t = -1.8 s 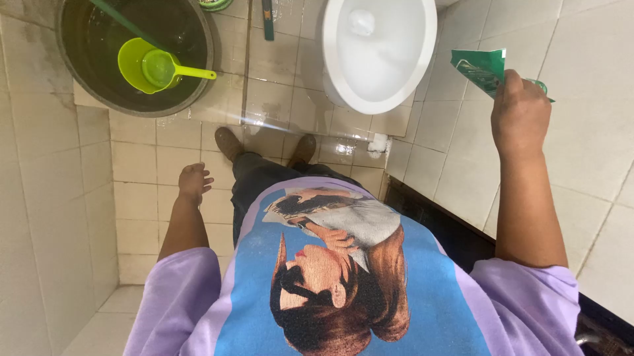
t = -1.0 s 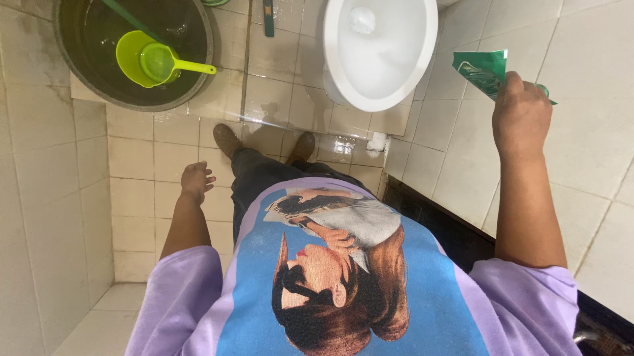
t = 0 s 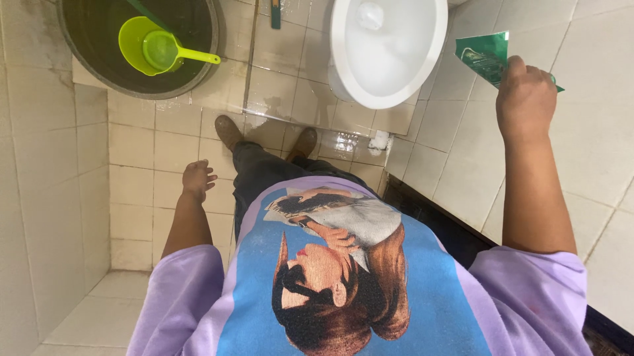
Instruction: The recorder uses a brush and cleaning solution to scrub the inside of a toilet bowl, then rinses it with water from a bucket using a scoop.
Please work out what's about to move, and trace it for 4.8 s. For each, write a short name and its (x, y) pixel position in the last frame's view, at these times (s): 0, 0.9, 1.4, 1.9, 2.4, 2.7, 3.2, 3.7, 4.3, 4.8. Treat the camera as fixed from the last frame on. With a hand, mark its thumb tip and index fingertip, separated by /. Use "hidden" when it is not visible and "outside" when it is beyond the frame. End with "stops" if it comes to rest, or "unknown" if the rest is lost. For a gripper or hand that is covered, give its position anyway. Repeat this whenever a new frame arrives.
green cleaning solution pouch: (492, 59) (482, 47) (480, 41) (503, 60) (529, 75) (534, 91) (449, 15) outside hidden hidden
left hand: (205, 161)/(205, 162) (206, 163)/(205, 163) (207, 165)/(207, 165) (209, 163)/(209, 164) (208, 159)/(206, 160) (198, 154)/(197, 155) (161, 128)/(163, 125) (190, 124)/(192, 125) (204, 26)/(209, 34) (194, 8)/(197, 10)
right hand: (514, 77)/(514, 74) (511, 65)/(507, 68) (506, 56)/(504, 56) (525, 75)/(523, 80) (543, 88)/(541, 94) (547, 100)/(540, 95) (458, 25)/(457, 21) outside (245, 5)/(245, 14) (260, 15)/(254, 18)

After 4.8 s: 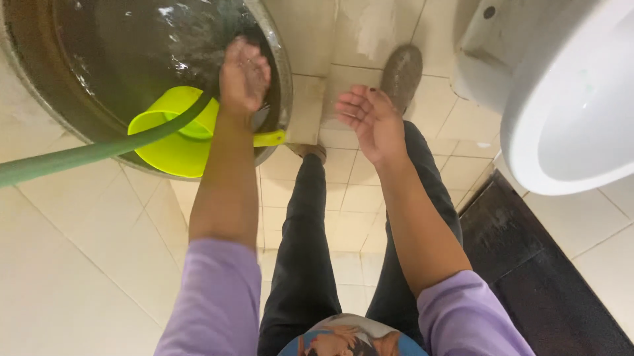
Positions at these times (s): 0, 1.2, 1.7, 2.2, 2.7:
left hand: (237, 42)/(243, 47) (233, 73)/(242, 72) (344, 152)/(343, 153) (351, 204)/(339, 212) (446, 350)/(446, 318)
right hand: (373, 91)/(357, 90) (370, 94)/(345, 89) (348, 128)/(341, 117) (374, 168)/(375, 166) (541, 286)/(540, 267)

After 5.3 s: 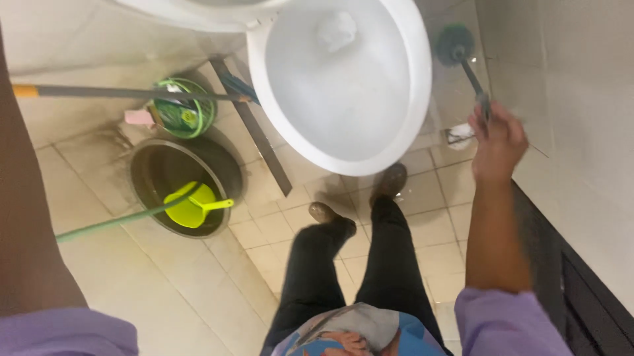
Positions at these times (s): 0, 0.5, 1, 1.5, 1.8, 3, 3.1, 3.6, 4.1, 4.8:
toilet brush with green and grey bristles: (471, 75) (440, 188) (437, 168) (354, 101) (334, 132) (339, 154) (340, 119) (301, 97) (304, 115) (315, 137)
right hand: (494, 115)/(490, 108) (428, 253)/(430, 238) (445, 243)/(453, 230) (385, 134)/(380, 112) (371, 159)/(364, 138) (383, 172)/(370, 149) (378, 150)/(368, 126) (325, 125)/(326, 101) (324, 139)/(323, 121) (337, 158)/(335, 139)

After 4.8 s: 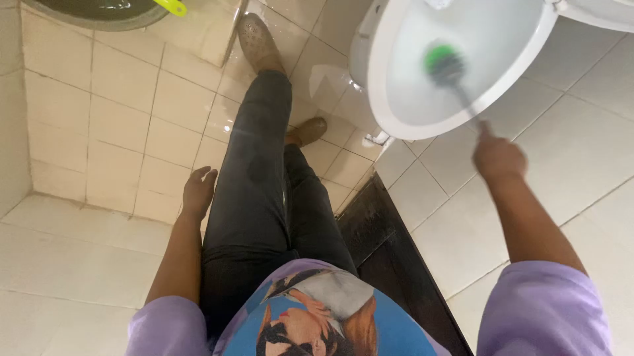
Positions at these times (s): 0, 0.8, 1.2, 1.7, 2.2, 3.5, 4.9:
toilet brush with green and grey bristles: (462, 95) (452, 82) (429, 76) (431, 49) (421, 83) (444, 113) (490, 53)
left hand: (215, 170)/(210, 168) (216, 169)/(211, 167) (217, 171)/(216, 165) (221, 173)/(219, 168) (223, 167)/(224, 166) (227, 164)/(226, 162) (228, 164)/(225, 163)
right hand: (478, 144)/(480, 121) (455, 140)/(460, 113) (428, 132)/(438, 111) (415, 106)/(427, 90) (423, 136)/(429, 122) (463, 154)/(465, 128) (489, 98)/(497, 74)

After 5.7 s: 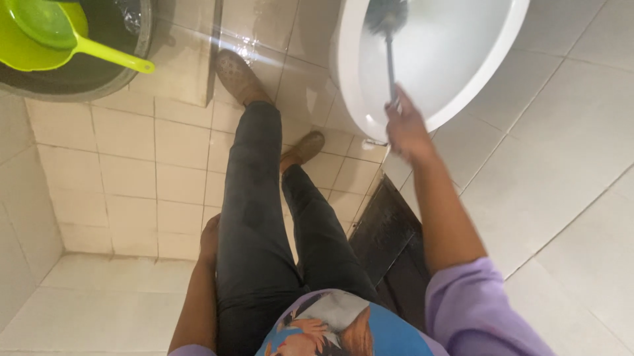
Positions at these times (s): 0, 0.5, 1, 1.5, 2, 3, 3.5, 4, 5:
toilet brush with green and grey bristles: (390, 54) (370, 55) (377, 71) (376, 90) (377, 89) (376, 79) (379, 67) (391, 58) (383, 140)
left hand: (222, 220)/(222, 216) (218, 223)/(219, 217) (221, 218)/(221, 213) (222, 215)/(221, 211) (217, 209)/(222, 206) (229, 214)/(227, 210) (223, 222)/(221, 217) (226, 229)/(220, 225) (215, 227)/(211, 222)
right hand: (388, 103)/(396, 84) (362, 104)/(375, 83) (366, 131)/(381, 99) (368, 153)/(381, 119) (370, 156)/(385, 124) (375, 140)/(389, 100) (377, 125)/(390, 87) (392, 116)/(400, 80) (385, 197)/(394, 160)

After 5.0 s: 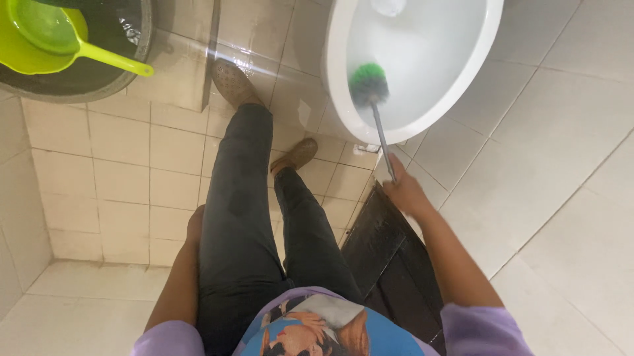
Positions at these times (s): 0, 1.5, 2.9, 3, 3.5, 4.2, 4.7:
toilet brush with green and grey bristles: (378, 121) (379, 141) (494, 135) (481, 130) (481, 109) (477, 109) (491, 104)
left hand: (215, 211)/(211, 206) (208, 181)/(207, 178) outside outside outside outside outside
right hand: (380, 177)/(389, 141) (371, 191)/(381, 156) (451, 169)/(454, 146) (433, 169)/(448, 144) (433, 145)/(447, 125) (427, 149)/(448, 126) (449, 137)/(455, 116)

